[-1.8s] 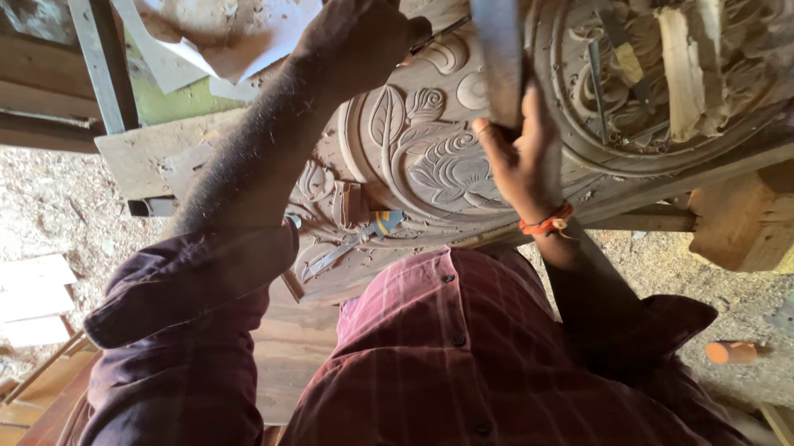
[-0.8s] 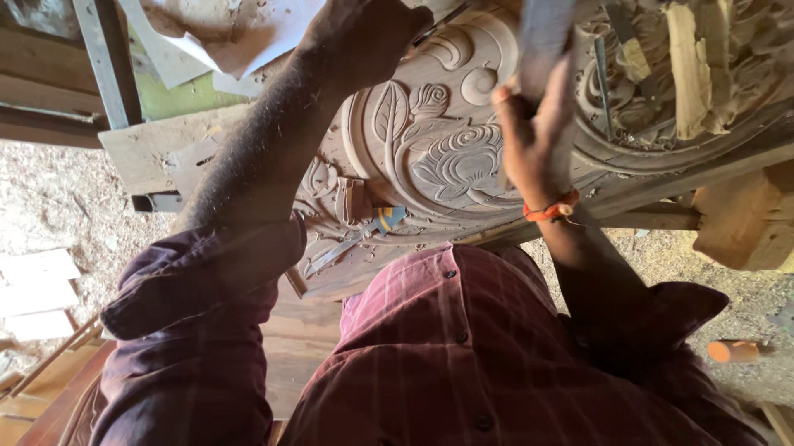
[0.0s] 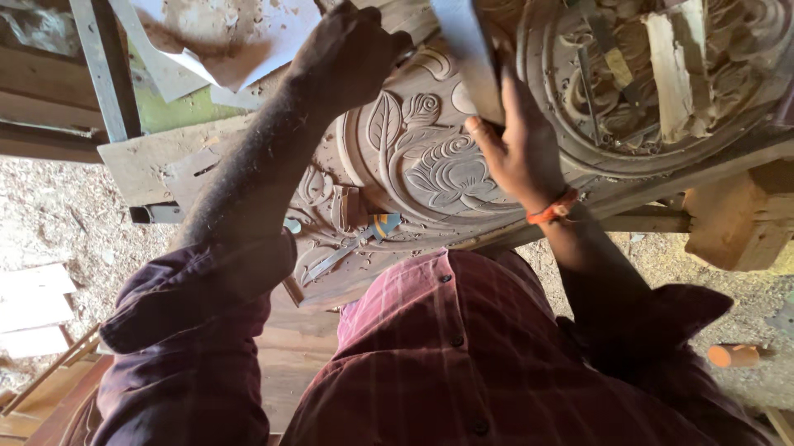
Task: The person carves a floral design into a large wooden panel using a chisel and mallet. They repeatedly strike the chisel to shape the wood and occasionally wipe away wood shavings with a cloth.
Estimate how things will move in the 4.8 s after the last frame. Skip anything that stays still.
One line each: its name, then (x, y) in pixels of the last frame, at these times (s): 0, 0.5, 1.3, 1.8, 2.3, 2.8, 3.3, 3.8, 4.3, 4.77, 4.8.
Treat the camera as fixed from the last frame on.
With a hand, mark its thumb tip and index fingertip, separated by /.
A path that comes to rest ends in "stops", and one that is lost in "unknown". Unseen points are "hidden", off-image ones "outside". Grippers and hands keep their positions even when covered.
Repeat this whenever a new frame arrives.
dark wooden mallet bar: (473, 57) (541, 58) (520, 59) (482, 55) (516, 54) (470, 54) (521, 49) (466, 50) (507, 47) (525, 48) (526, 48)
thin steel carving chisel: (417, 48) (414, 32) (422, 42) (416, 40) (413, 35) (410, 39) (407, 34) (402, 39) (399, 34) (389, 34) (388, 34)
left hand: (396, 52)/(399, 45) (402, 37)/(394, 34) (405, 49)/(409, 39) (392, 51)/(401, 40) (390, 51)/(397, 40) (386, 47)/(389, 40) (380, 50)/(394, 34) (382, 52)/(386, 41) (381, 44)/(384, 38) (375, 46)/(377, 36) (376, 43)/(376, 34)
right hand: (470, 119)/(511, 60) (496, 99)/(533, 76) (485, 91)/(533, 46) (473, 105)/(512, 48) (483, 84)/(517, 53) (474, 98)/(508, 46) (495, 87)/(514, 59) (483, 100)/(505, 44) (489, 81)/(506, 44) (492, 83)/(509, 64) (493, 85)/(511, 62)

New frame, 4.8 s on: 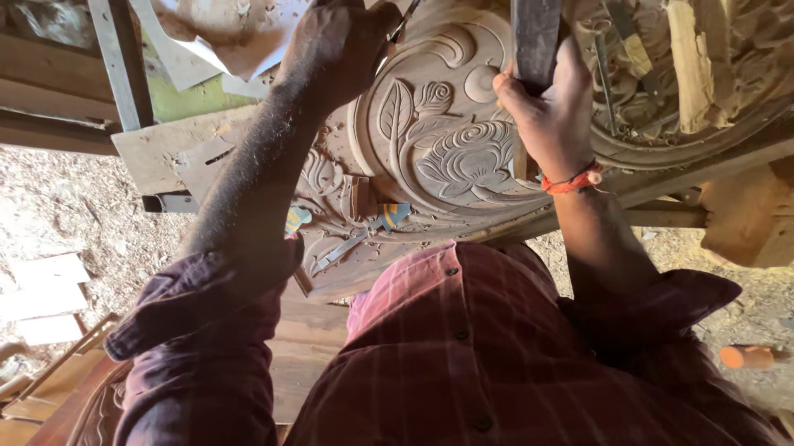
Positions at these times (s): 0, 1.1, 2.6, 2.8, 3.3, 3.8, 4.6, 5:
dark wooden mallet bar: (536, 43) (507, 42) (506, 40) (501, 44) (468, 45) (510, 34) (451, 34) (467, 35)
thin steel carving chisel: (398, 30) (408, 32) (381, 36) (391, 42) (397, 46) (398, 40) (389, 41) (383, 43)
left hand: (387, 38)/(386, 29) (390, 51)/(394, 40) (379, 39)/(374, 32) (385, 49)/(383, 38) (390, 49)/(387, 47) (379, 52)/(382, 44) (373, 53)/(376, 52) (366, 57)/(373, 53)
right hand: (503, 80)/(520, 57) (480, 76)/(505, 54) (473, 74)/(498, 39) (480, 82)/(501, 35) (468, 90)/(496, 44) (481, 54)/(507, 34) (454, 81)/(481, 26) (459, 78)/(479, 19)

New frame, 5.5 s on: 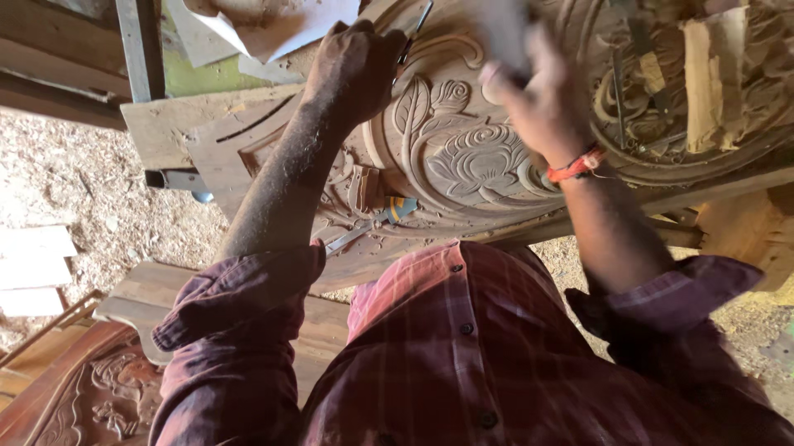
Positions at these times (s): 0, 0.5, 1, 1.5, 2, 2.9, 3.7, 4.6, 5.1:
dark wooden mallet bar: (507, 37) (504, 35) (480, 39) (508, 32) (464, 36) (452, 32) (591, 143) (542, 199) (531, 216)
thin steel carving chisel: (408, 45) (407, 42) (403, 44) (401, 42) (398, 46) (391, 45) (287, 181) (282, 196) (336, 196)
left hand: (392, 61)/(393, 53) (388, 64)/(394, 55) (386, 63)/(388, 56) (384, 67)/(386, 56) (376, 71)/(381, 56) (367, 82)/(370, 66) (303, 195)/(302, 187) (286, 190)/(283, 184) (341, 202)/(354, 176)
right hand: (485, 62)/(507, 36) (486, 80)/(503, 22) (479, 83)/(498, 38) (489, 67)/(500, 22) (469, 93)/(488, 18) (468, 94)/(480, 9) (590, 203)/(602, 187) (525, 231)/(535, 221) (539, 246)/(516, 237)

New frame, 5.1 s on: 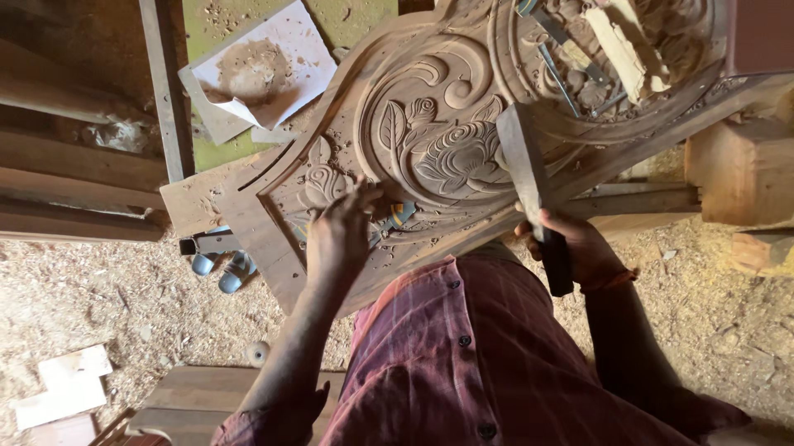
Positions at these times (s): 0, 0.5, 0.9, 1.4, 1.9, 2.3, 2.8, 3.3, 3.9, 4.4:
dark wooden mallet bar: (530, 188) (486, 210) (440, 238) (427, 215) (420, 221) (412, 228) (400, 223) (400, 217) (469, 129) (509, 99)
thin steel carving chisel: (354, 204) hidden hidden hidden hidden hidden hidden hidden (362, 94) (387, 74)
left hand: (358, 208)/(366, 186) (386, 187)/(386, 166) (377, 179)/(386, 162) (377, 185)/(389, 166) (375, 182)/(391, 171) (370, 180)/(391, 168) (366, 196)/(387, 169) (370, 178)/(386, 169) (362, 71)/(353, 57) (387, 84)/(394, 49)
right hand: (544, 211)/(523, 213) (516, 227)/(531, 204) (481, 254)/(484, 212) (459, 188)/(457, 184) (456, 202)/(453, 187) (445, 200)/(446, 191) (434, 209)/(435, 191) (439, 214)/(437, 191) (472, 172)/(488, 178) (499, 154)/(511, 148)

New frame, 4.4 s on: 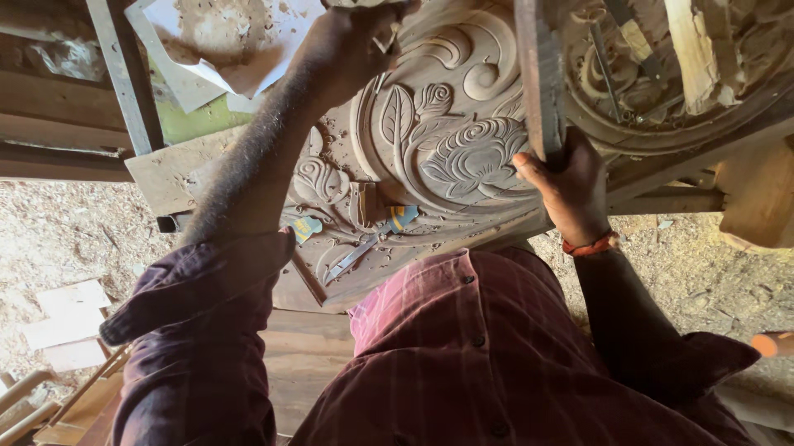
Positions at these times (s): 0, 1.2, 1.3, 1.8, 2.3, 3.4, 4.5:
dark wooden mallet bar: (542, 89) (491, 27) (488, 25) (481, 23) (472, 24) (454, 25) (446, 20)
thin steel carving chisel: (392, 40) (391, 47) (390, 49) (386, 52) (383, 55) (382, 56) (377, 54)
left hand: (391, 52)/(404, 7) (391, 67)/(392, 37) (390, 69)/(392, 36) (387, 62)/(385, 46) (385, 65)/(385, 45) (382, 62)/(378, 58) (373, 61)/(370, 64)
right hand: (521, 156)/(535, 148) (463, 61)/outside (466, 47)/(490, 7) (449, 50)/outside (459, 48)/(476, 3) (445, 70)/outside (437, 56)/outside

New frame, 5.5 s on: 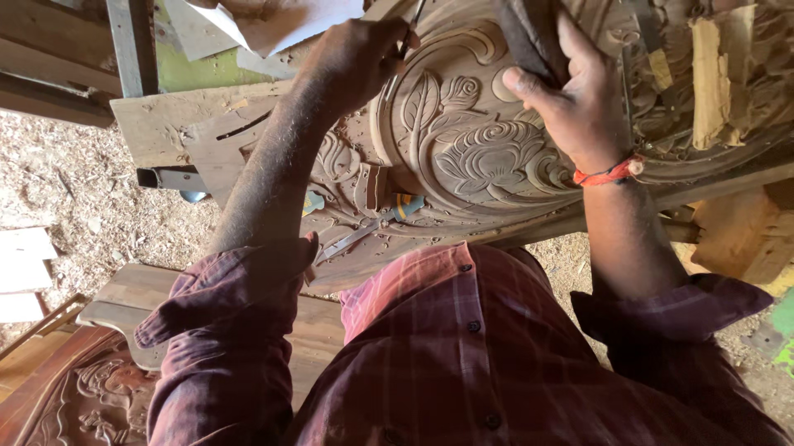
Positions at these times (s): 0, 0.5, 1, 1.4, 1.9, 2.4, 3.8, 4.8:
dark wooden mallet bar: (533, 40) (525, 37) (528, 24) (518, 25) (497, 26) (502, 21) (505, 13) (484, 21)
left hand: (407, 53)/(411, 40) (398, 53)/(401, 50) (395, 54)/(398, 49) (392, 55)/(398, 47) (392, 58)/(400, 45) (386, 59)/(397, 44) (384, 70)/(393, 48) (378, 72)/(385, 57)
right hand: (506, 76)/outside (500, 74)/outside (491, 43)/(515, 6) (489, 41)/(507, 15) (477, 62)/outside (483, 45)/(496, 6) (486, 51)/outside (484, 73)/outside

